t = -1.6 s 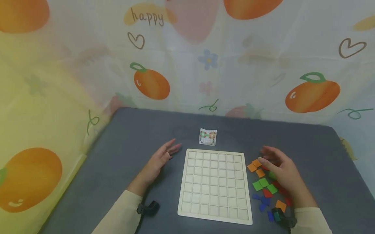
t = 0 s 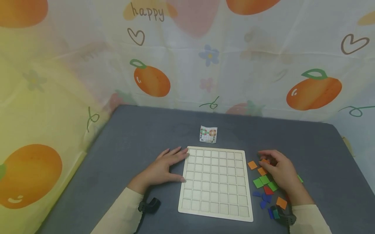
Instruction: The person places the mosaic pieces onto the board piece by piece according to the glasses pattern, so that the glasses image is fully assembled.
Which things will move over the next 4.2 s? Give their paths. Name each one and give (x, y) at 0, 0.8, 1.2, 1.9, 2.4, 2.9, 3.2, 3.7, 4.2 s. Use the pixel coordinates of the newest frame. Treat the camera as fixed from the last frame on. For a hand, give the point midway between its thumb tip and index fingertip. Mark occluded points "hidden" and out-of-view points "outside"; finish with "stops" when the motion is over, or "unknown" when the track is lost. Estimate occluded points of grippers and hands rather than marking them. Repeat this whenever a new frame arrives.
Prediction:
orange square tile: (262, 158) (260, 155) (248, 155) (222, 164) (206, 157) (199, 158) stops
right hand: (254, 157) (255, 153) (244, 154) (219, 162) (203, 156) (196, 155) (197, 158) (196, 158) (195, 152)

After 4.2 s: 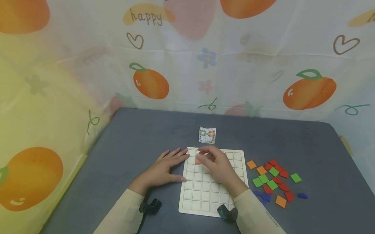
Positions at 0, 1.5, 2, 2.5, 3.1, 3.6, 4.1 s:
right hand: (194, 152) (248, 140) (275, 142) (274, 149) (265, 157) stops

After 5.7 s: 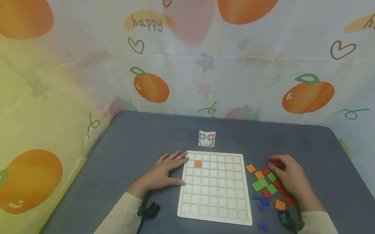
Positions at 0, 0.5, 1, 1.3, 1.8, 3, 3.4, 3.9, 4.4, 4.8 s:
red quarter-circle tile: (272, 164) (272, 163) (262, 162) (252, 164) (232, 167) (192, 165) stops
right hand: (264, 162) (263, 162) (255, 159) (246, 161) (229, 164) (189, 161) (188, 160) (187, 162) stops

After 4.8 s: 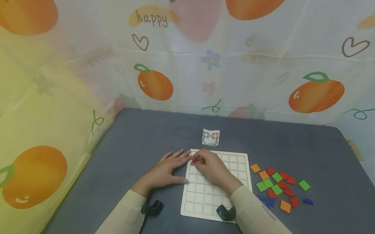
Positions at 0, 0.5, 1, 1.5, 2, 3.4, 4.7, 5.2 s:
red quarter-circle tile: (271, 171) (271, 171) (271, 171) (271, 171) (271, 171) (271, 170) (275, 163) (264, 164)
right hand: (189, 161) (193, 148) (211, 142) (238, 145) (267, 148) (263, 170) (269, 160) (256, 162)

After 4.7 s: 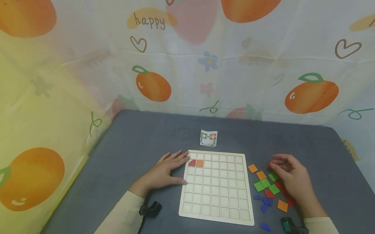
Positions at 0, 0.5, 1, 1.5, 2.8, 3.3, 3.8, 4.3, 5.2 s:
red quarter-circle tile: (272, 163) (262, 164) (245, 168) (234, 166) (207, 163) stops
right hand: (266, 160) (254, 162) (239, 167) (228, 164) (203, 161) (203, 161) (202, 161) (206, 154) (234, 147)

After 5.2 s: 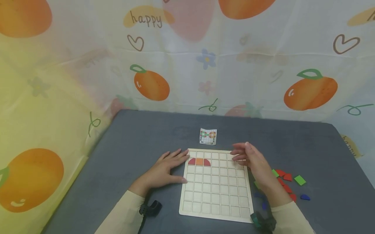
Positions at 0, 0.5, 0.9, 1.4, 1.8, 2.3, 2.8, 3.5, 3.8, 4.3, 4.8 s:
green square tile: (275, 173) (275, 173) (275, 173) (275, 173) (273, 173) (272, 171) (273, 170) (271, 167) (267, 164) (250, 164) (232, 165)
right hand: (234, 145) (255, 147) (273, 148) (274, 156) (264, 167) (264, 170) (264, 170) (261, 166) (257, 164) (243, 163) (226, 164)

